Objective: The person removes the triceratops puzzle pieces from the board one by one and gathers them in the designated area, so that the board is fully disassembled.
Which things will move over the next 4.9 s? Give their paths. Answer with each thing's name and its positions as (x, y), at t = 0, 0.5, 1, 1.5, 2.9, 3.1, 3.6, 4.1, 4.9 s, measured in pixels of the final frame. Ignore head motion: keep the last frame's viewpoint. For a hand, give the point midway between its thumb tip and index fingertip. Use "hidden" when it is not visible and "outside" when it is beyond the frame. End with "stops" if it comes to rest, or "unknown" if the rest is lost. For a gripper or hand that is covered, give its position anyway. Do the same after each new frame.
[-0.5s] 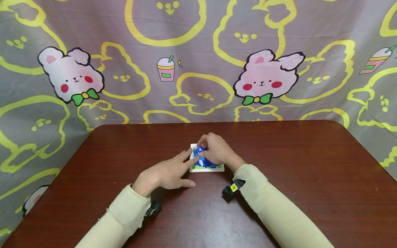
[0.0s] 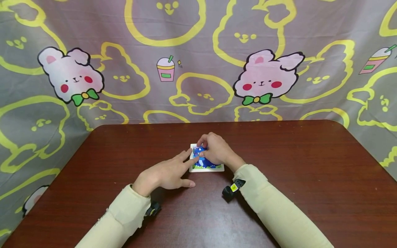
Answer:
blue and white corner puzzle piece: (197, 150) (197, 150) (197, 149) (196, 149) (198, 148) (198, 148) (199, 147) (200, 146) (214, 137)
right hand: (198, 151) (198, 151) (198, 150) (198, 150) (197, 149) (197, 148) (198, 147) (199, 146) (213, 137)

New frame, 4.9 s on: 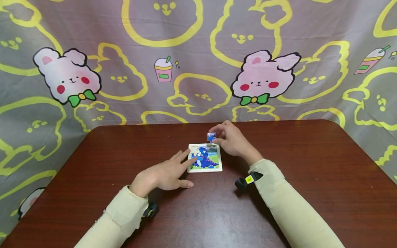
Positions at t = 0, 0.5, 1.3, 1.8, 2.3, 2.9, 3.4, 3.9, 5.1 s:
blue and white corner puzzle piece: (212, 137) (220, 136) (228, 139) stops
right hand: (211, 138) (220, 136) (229, 140) (230, 142) (230, 141) (230, 141) (229, 141) (227, 137) (203, 150)

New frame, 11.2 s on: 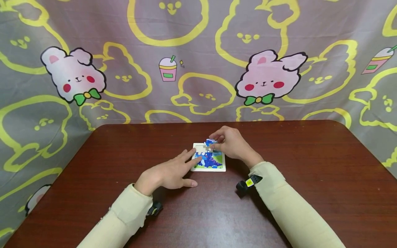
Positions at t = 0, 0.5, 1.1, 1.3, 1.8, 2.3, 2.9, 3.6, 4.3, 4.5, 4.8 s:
blue edge puzzle piece: (210, 143) (223, 134) (236, 135) (240, 136) (244, 139) (243, 140) (247, 140) stops
right hand: (210, 144) (224, 135) (236, 136) (240, 136) (244, 140) (244, 140) (241, 137) (223, 143) (218, 149) stops

